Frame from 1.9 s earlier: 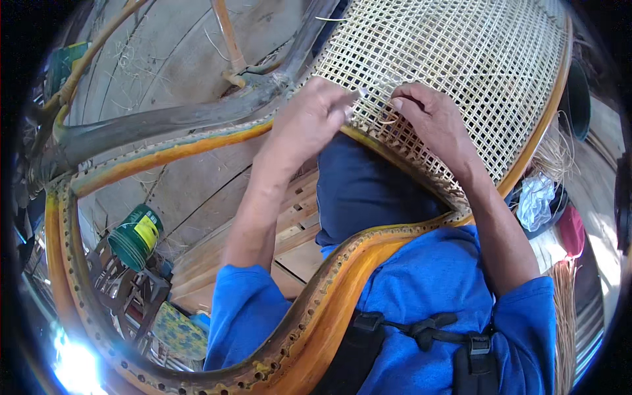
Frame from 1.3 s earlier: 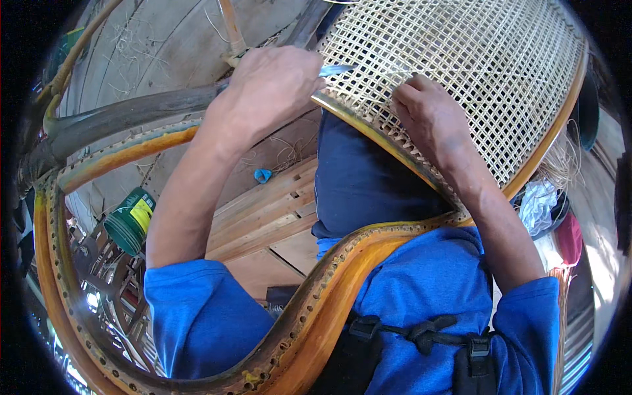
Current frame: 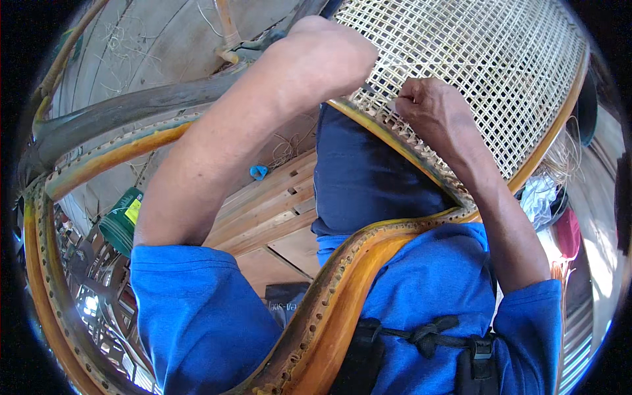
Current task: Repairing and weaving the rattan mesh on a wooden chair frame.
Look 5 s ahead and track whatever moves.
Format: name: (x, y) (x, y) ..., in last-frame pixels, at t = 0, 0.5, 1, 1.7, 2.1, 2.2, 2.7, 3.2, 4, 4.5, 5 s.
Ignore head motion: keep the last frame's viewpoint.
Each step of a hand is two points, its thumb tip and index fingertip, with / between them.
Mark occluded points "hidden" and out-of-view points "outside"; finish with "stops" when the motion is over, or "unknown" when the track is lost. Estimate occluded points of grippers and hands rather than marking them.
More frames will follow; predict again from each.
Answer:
small knife with dark wrapped handle: (367, 89) (320, 23) (299, 27) (151, 153) (216, 118) (233, 110) (316, 85) (265, 36) (289, 31) (265, 40) (299, 47)
thin rattan strand: hidden hidden hidden (303, 96) (292, 77) (291, 77) (355, 57) hidden hidden hidden hidden
left hand: (348, 71)/(339, 69) (362, 85)/(361, 80) (360, 80)/(351, 75) (260, 106)/(230, 106) (246, 49)/(202, 71) (259, 65)/(221, 81) (305, 86)/(295, 81) (339, 71)/(330, 72) (352, 75)/(345, 74) (340, 76)/(332, 72) (298, 68)/(285, 54)
right hand: (403, 99)/(408, 106) (404, 102)/(410, 110) (391, 98)/(395, 96) (377, 92)/(388, 84) (348, 71)/(340, 66) (339, 86)/(330, 85) (359, 67)/(363, 74) (388, 101)/(394, 106) (391, 100)/(400, 109) (395, 101)/(405, 114) (383, 101)/(384, 106)

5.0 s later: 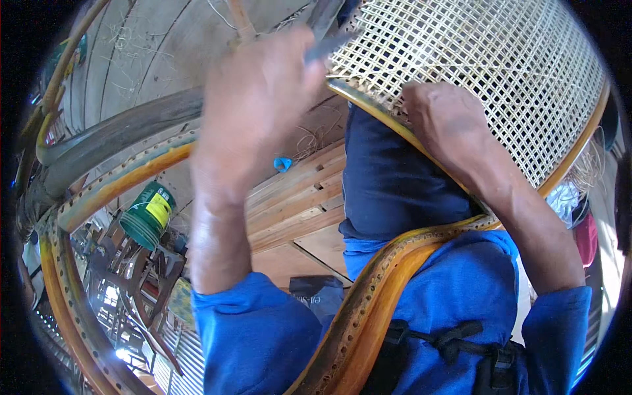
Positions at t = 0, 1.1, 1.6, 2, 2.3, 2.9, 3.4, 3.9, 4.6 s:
small knife with dark wrapped handle: (326, 46) (373, 110) (355, 117) (353, 117) (376, 96) (377, 90) (349, 108) (305, 122) (352, 136)
left hand: (326, 70)/(310, 54) (367, 124)/(352, 129) (354, 130)/(344, 138) (365, 122)/(354, 119) (385, 111)/(369, 103) (377, 108)/(366, 106) (365, 105)/(364, 115) (322, 105)/(337, 115) (310, 92)/(328, 114)
right hand: (416, 104)/(416, 108) (409, 98)/(414, 96) (410, 99)/(410, 99) (416, 96)/(414, 98) (419, 87)/(415, 91) (422, 98)/(410, 86) (419, 102)/(412, 98) (444, 68)/(443, 65) (446, 98)/(433, 91)

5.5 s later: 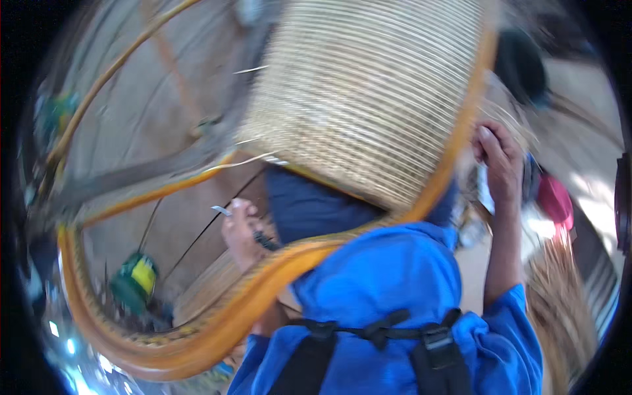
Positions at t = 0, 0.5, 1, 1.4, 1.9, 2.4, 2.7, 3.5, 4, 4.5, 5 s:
small knife with dark wrapped handle: (252, 231) (250, 195) (251, 158) (248, 166) (244, 175) (223, 225) (187, 296) (439, 219) (409, 196) (259, 205) (344, 205)
black-handled scissors: hidden hidden (480, 236) (396, 195) (316, 199) (330, 194) (463, 232) (444, 234) hidden hidden hidden
thin rattan strand: (242, 162) (242, 162) (272, 154) (263, 159) (259, 161) hidden hidden hidden hidden hidden hidden
short rattan piece: hidden hidden hidden hidden hidden hidden hidden hidden (421, 206) (384, 186) (365, 187)
left hand: (235, 201)/(246, 205) (262, 182)/(263, 183) (264, 159)/(256, 161) (259, 167)/(257, 171) (256, 172)/(254, 174) (215, 196)/(215, 192) (148, 289)/(148, 273) (444, 228)/(437, 224) (419, 206)/(417, 208) (265, 213)/(280, 206) (336, 215)/(327, 218)
right hand: (480, 131)/(472, 126) (448, 235)/(451, 230) (469, 248)/(466, 229) (374, 186)/(400, 208) (272, 184)/(296, 199) (285, 192)/(315, 190) (445, 225)/(443, 228) (452, 235)/(454, 226) (423, 217)/(420, 212) (397, 189)/(398, 185) (377, 178)/(381, 174)

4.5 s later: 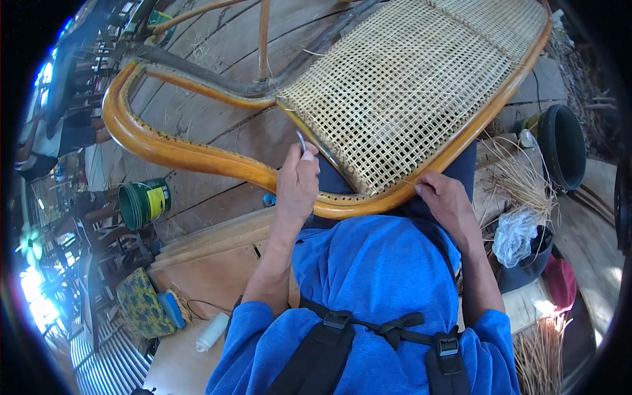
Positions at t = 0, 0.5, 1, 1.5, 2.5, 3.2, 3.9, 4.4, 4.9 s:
small knife with dark wrapped handle: (302, 144) (369, 183) (305, 180) (339, 136) (350, 139) (349, 135) (343, 133) (329, 134) (390, 172)
short rattan piece: (409, 182) (393, 181) hidden hidden hidden hidden hidden hidden (394, 183)
left hand: (305, 150)/(317, 157) (359, 187)/(351, 190) (358, 176)/(350, 179) (374, 169)/(368, 166) (377, 174)/(377, 171) (379, 171)/(375, 169) (377, 172)/(373, 169) (367, 168)/(361, 165) (373, 176)/(367, 173)
right hand: (420, 188)/(421, 186) (405, 175)/(410, 176) (400, 173)/(403, 171) (402, 182)/(406, 184) (400, 189)/(405, 196) (397, 187)/(402, 195) (396, 187)/(401, 192) (404, 179)/(404, 182) (408, 182)/(408, 181)

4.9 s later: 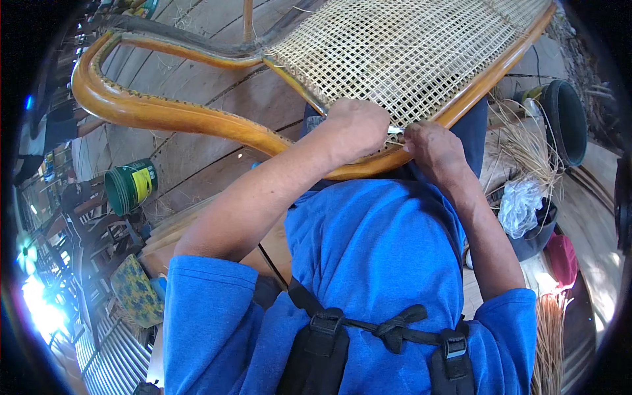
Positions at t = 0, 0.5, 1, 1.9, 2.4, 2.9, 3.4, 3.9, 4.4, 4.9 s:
small knife with dark wrapped handle: (392, 129) (384, 137) (374, 123) (360, 80) (383, 82) (359, 82) (357, 84) (341, 89) (344, 92) (346, 83)
left hand: (373, 133)/(366, 131) (363, 141)/(357, 140) (364, 134)/(354, 131) (378, 127)/(377, 126) (389, 137)/(392, 133) (381, 138)/(384, 131) (379, 132)/(377, 131) (376, 131)/(373, 131) (374, 132)/(372, 130) (367, 131)/(370, 129)
right hand: (411, 142)/(410, 141) (402, 142)/(403, 138) (377, 136)/(376, 137) (391, 148)/(399, 149) (392, 150)/(400, 150) (391, 152)/(398, 152) (390, 152)/(399, 157) (387, 148)/(394, 153) (386, 151)/(389, 154) (388, 148)/(392, 146)

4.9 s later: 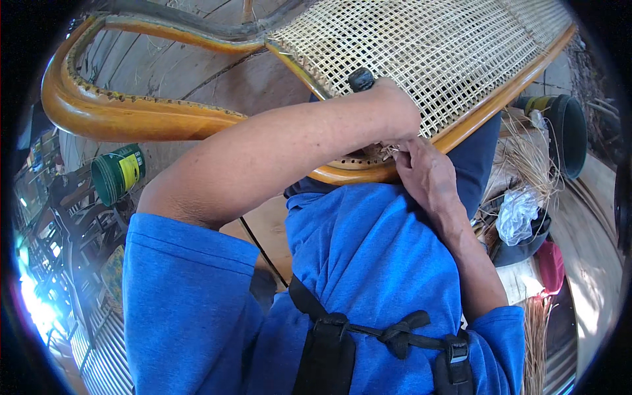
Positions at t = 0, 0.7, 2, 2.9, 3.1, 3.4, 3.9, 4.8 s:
small knife with dark wrapped handle: (361, 80) (354, 83) (360, 80) (364, 80) (370, 75) (344, 73) (325, 96) (400, 126)
left hand: (380, 135)/(382, 131) (381, 132)/(379, 131) (386, 131)/(386, 128) (391, 138)/(392, 130) (395, 135)/(393, 126) (380, 121)/(379, 117) (376, 130)/(371, 122) (376, 132)/(364, 132)
right hand: (399, 153)/(402, 149) (394, 155)/(401, 156) (405, 153)/(408, 154) (398, 143)/(404, 143) (400, 148)/(403, 140) (398, 143)/(399, 144) (392, 143)/(394, 139) (400, 156)/(409, 154)

